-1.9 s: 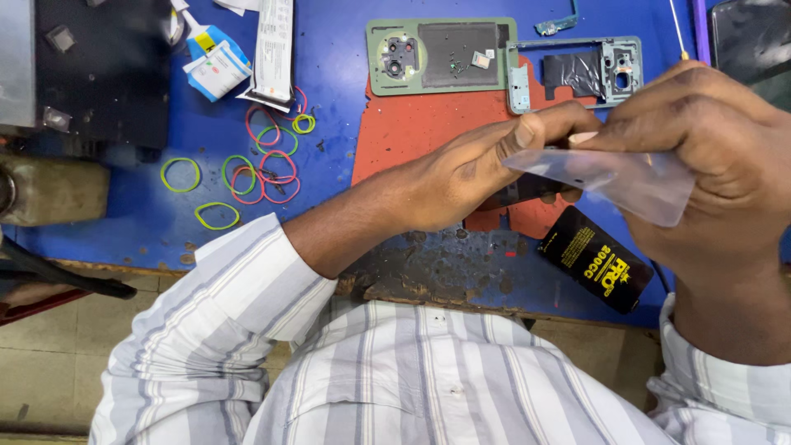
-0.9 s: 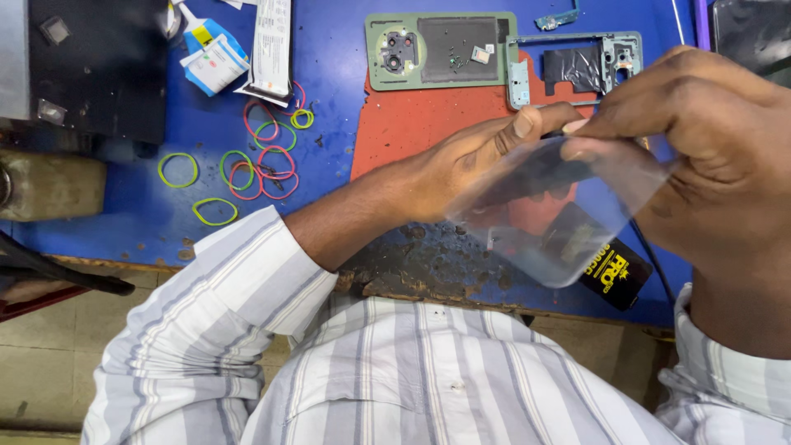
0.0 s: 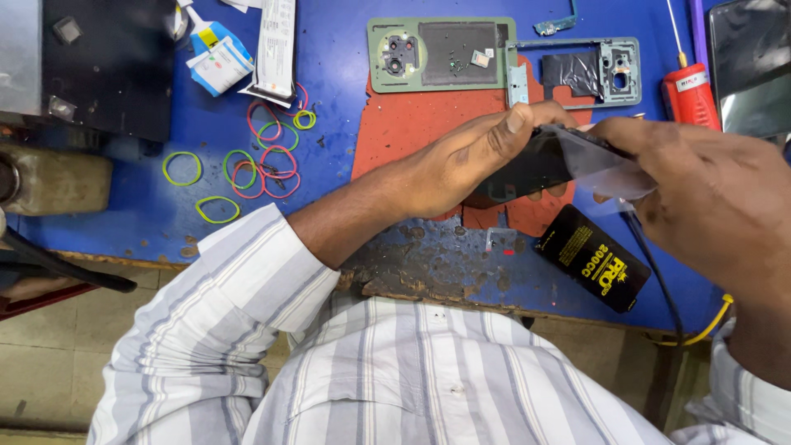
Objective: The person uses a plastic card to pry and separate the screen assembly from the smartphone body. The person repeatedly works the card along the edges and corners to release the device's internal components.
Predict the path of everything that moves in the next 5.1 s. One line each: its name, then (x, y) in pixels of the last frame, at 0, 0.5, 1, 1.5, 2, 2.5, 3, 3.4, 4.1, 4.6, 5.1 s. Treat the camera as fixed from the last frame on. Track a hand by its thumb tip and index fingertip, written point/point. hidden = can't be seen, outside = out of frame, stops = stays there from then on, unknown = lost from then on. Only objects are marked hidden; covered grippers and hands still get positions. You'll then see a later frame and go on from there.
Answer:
black smartphone with cracked screen: (538, 166) (543, 171) (555, 165) (563, 172) (542, 186) (559, 156) (548, 147) (544, 147) (563, 159) (563, 172) (558, 176)
translucent plastic pry card: (603, 164) (650, 150) (638, 126) (641, 127) (645, 175) (573, 76) (577, 77) (618, 107) (647, 112) (637, 123) (643, 140)
left hand: (516, 115)/(579, 143) (529, 128)/(581, 156) (539, 121)/(589, 123) (550, 133)/(585, 110) (559, 137)/(594, 125) (545, 107)/(572, 168) (530, 89)/(564, 165) (528, 88)/(569, 156) (546, 125)/(569, 175) (549, 134)/(582, 150) (564, 138)/(578, 177)
right hand: (635, 180)/(604, 130) (578, 157)/(617, 140) (595, 129)/(623, 122) (589, 138)/(600, 115) (579, 179)/(580, 137) (624, 132)/(618, 102) (646, 142)/(641, 77) (587, 190)/(622, 110) (619, 128)/(634, 111) (589, 140)/(601, 122) (593, 159)/(594, 133)

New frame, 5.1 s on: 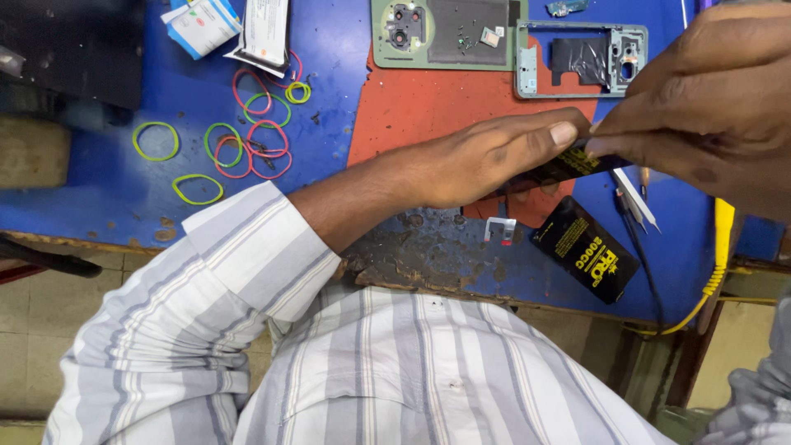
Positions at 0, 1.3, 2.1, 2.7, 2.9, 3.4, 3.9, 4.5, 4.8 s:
black smartphone with cracked screen: (559, 167) (563, 147) (509, 129) (507, 133) (511, 138) (507, 139) (546, 123) (461, 164) (419, 182)
translucent plastic pry card: (649, 133) (611, 77) (577, 80) (546, 85) (554, 95) (550, 102) (600, 73) (526, 248) (461, 257)
left hand: (571, 128)/(577, 168) (540, 114)/(583, 112) (515, 65)/(508, 53) (476, 95)/(477, 76) (483, 103)/(485, 78) (456, 109)/(467, 87) (498, 157)/(535, 119) (306, 80)/(434, 57) (297, 115)/(396, 101)
right hand: (597, 151)/(600, 124) (629, 161)/(640, 81) (560, 145)/(622, 89) (565, 157)/(634, 98) (558, 169)/(620, 116) (572, 158)/(643, 104) (587, 145)/(632, 81) (557, 168)/(561, 153) (502, 210)/(506, 192)

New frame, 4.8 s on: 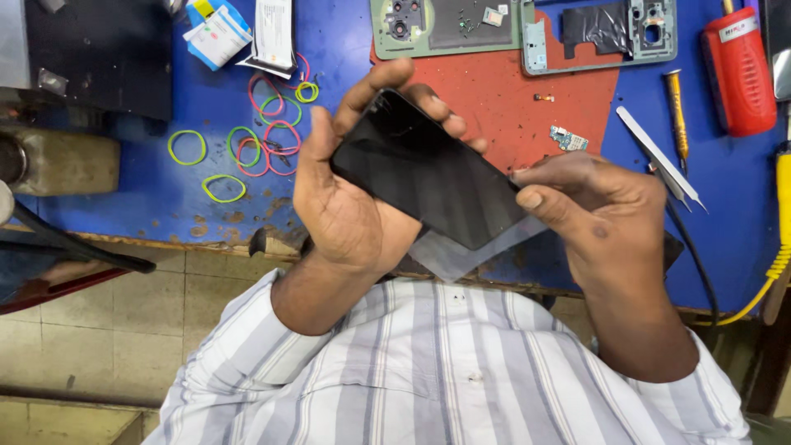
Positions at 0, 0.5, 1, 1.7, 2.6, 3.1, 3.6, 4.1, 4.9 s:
black smartphone with cracked screen: (428, 169) (443, 196) (449, 206) (441, 194) (457, 217) (436, 196) (449, 206) (451, 201) (414, 157)
translucent plastic pry card: (482, 245) (510, 251) (531, 244) (607, 195) (556, 215) (598, 167) (567, 121) (549, 155) (689, 127)
left hand: (306, 113)/(398, 90) (337, 149)/(422, 146) (348, 159)/(425, 158) (345, 150)/(425, 145) (371, 171)/(442, 173) (355, 159)/(424, 157) (374, 171)/(439, 170) (363, 156)/(428, 160) (268, 109)/(353, 84)
right hand: (523, 195)/(526, 176) (522, 203)/(532, 199) (536, 202)/(548, 200) (521, 211)/(535, 202) (519, 193)/(530, 191) (512, 206)/(521, 204) (504, 202)/(524, 201) (514, 180)/(514, 169) (685, 155)/(703, 137)

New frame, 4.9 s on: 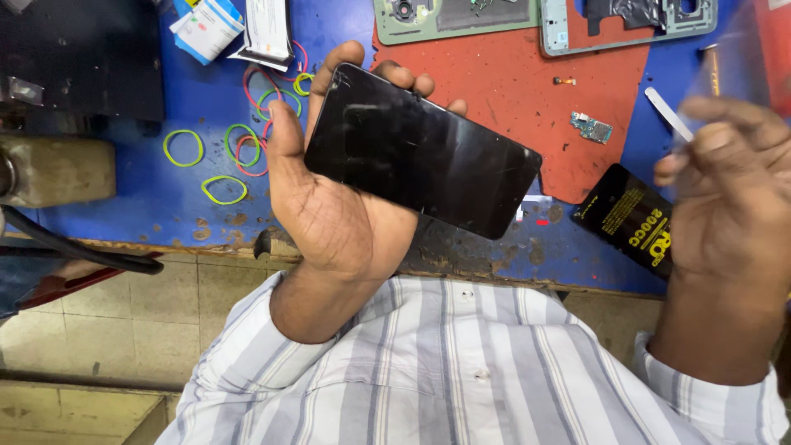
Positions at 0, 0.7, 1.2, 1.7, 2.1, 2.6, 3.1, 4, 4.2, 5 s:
black smartphone with cracked screen: (423, 151) (418, 144) (414, 124) (414, 128) (416, 131) (467, 128) (549, 105) (536, 84) (540, 84) (510, 151)
translucent plastic pry card: (723, 105) (587, 91) (608, 100) (578, 144) (573, 143) (571, 26) (568, 9) (569, 7) (574, 6) (726, 127)
left hand: (265, 105)/(355, 74) (236, 112)/(340, 63) (428, 170)/(334, 32) (423, 166)/(353, 46) (424, 170)/(353, 46) (456, 224)/(351, 76) (521, 146)/(536, 109) (533, 115)/(527, 87) (516, 118)/(538, 90) (510, 174)/(500, 150)
right hand: (717, 136)/(738, 116) (495, 236)/(547, 140) (552, 211)/(572, 138) (520, 202)/(553, 192) (517, 204)/(550, 188) (561, 149)/(560, 129) (558, 110)/(586, 81) (557, 110)/(579, 84) (555, 107)/(583, 80) (689, 144)/(698, 161)

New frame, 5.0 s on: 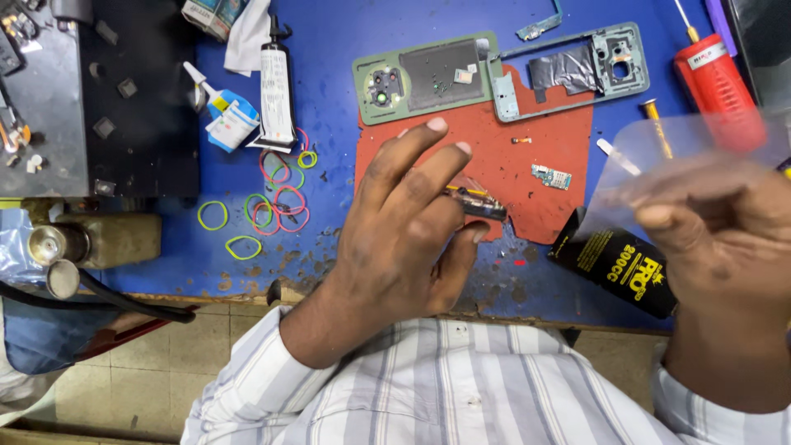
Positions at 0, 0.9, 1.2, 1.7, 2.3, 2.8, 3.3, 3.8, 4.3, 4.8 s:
black smartphone with cracked screen: (472, 203) (470, 206) (471, 199) (491, 169) (494, 168) (493, 148) (503, 127) (518, 131) (520, 154) (503, 152)
translucent plastic pry card: (680, 167) (642, 201) (575, 251) (589, 227) (553, 224) (598, 140) (581, 66) (565, 68) (597, 76) (558, 85)
left hand: (480, 221)/(458, 204) (475, 232)/(461, 208) (475, 221)/(458, 193) (484, 194)/(474, 151) (488, 195)/(477, 152) (492, 185)/(481, 96) (446, 105)/(515, 89) (472, 85)/(542, 111) (462, 128)/(564, 95) (475, 130)/(460, 128)
right hand: (649, 184)/(663, 198) (552, 251)/(625, 239) (556, 235)/(645, 167) (571, 215)/(606, 223) (547, 204)/(568, 217) (545, 154)/(586, 139) (550, 86)/(567, 74) (539, 71)/(558, 71) (538, 101)/(556, 79) (562, 142)/(577, 46)

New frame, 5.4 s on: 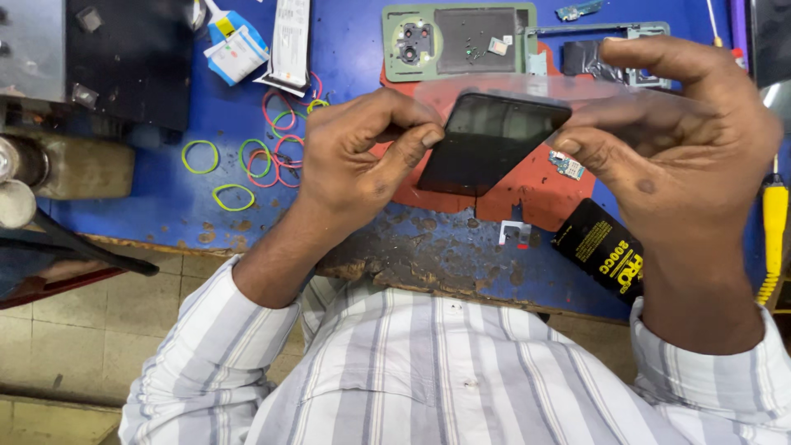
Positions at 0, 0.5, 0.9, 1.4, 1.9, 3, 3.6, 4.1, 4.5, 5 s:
black smartphone with cracked screen: (492, 142) (493, 142) (498, 133) (534, 140) (424, 241) (438, 278) (450, 294) (444, 288) (446, 294) (457, 294)
translucent plastic pry card: (556, 99) (561, 104) (542, 78) (613, 58) (497, 295) (528, 269) (525, 285) (544, 272) (528, 322) (518, 270)
left hand: (434, 128)/(428, 127) (439, 128)/(432, 120) (447, 136)/(439, 132) (433, 80)/(448, 56) (347, 182)/(398, 181) (383, 239)/(424, 243) (405, 257)/(446, 266) (405, 254)/(439, 249) (413, 258)/(441, 268) (415, 255)/(445, 262)
right hand: (562, 127)/(623, 60) (558, 135)/(607, 95) (560, 125)/(581, 64) (557, 95)/(569, 57) (502, 259)/(509, 246) (485, 289)/(493, 270) (486, 278)/(502, 273) (487, 298)/(497, 277) (478, 296)/(495, 288) (481, 278)/(494, 267)

